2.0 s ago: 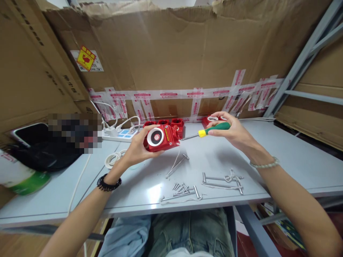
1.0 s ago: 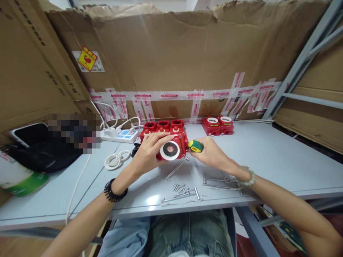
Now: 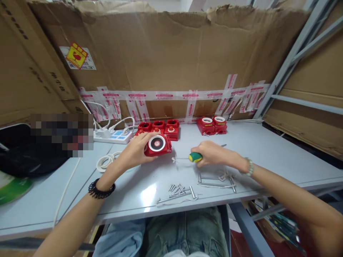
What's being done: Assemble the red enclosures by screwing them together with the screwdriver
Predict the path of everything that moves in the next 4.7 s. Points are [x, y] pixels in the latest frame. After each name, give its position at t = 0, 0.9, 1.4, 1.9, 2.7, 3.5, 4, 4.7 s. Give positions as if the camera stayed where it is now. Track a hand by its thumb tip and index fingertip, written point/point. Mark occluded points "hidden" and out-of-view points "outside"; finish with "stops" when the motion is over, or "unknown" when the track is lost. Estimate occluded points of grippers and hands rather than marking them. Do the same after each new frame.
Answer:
red enclosure with white ring: [157, 146] [163, 152] [163, 152] [168, 156] [173, 155] stops
green and yellow screwdriver: [196, 156] [198, 188] [196, 185] [202, 162] [194, 133] [188, 134] [187, 134] [185, 136]
left hand: [156, 155]/[159, 135] [163, 163]/[166, 141] [163, 162]/[166, 141] [170, 167]/[172, 142] [177, 166]/[179, 143] stops
right hand: [199, 163]/[199, 161] [199, 194]/[197, 192] [190, 192]/[196, 188] [188, 167]/[193, 162] [188, 125]/[194, 125] [175, 124]/[193, 127] [182, 117]/[194, 123] [176, 121]/[192, 127]

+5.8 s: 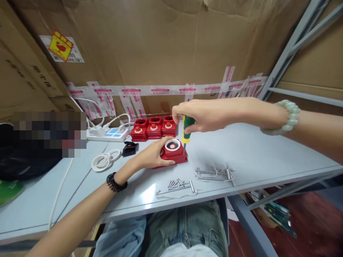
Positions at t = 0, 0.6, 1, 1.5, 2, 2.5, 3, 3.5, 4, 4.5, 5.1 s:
green and yellow screwdriver: [187, 131] [187, 131] [189, 133] [188, 131] [188, 126] [185, 124] [186, 123] [188, 124] [191, 124] [196, 113] [199, 116]
left hand: [175, 163]/[176, 139] [175, 163]/[176, 140] [175, 163]/[175, 139] [176, 162]/[176, 137] [195, 135]/[189, 130] [193, 136]/[187, 125] [192, 137]/[189, 126] [191, 137]/[187, 132] [185, 154]/[184, 150] [185, 148]/[183, 148] [182, 180]/[186, 180]
right hand: [188, 131]/[179, 124] [181, 131]/[185, 124] [178, 131]/[178, 120] [190, 135]/[171, 116] [177, 122]/[180, 114] [184, 126]/[183, 117] [185, 126]/[180, 115] [187, 127]/[178, 114] [187, 128]/[182, 112] [190, 111]/[188, 95] [193, 116]/[195, 104]

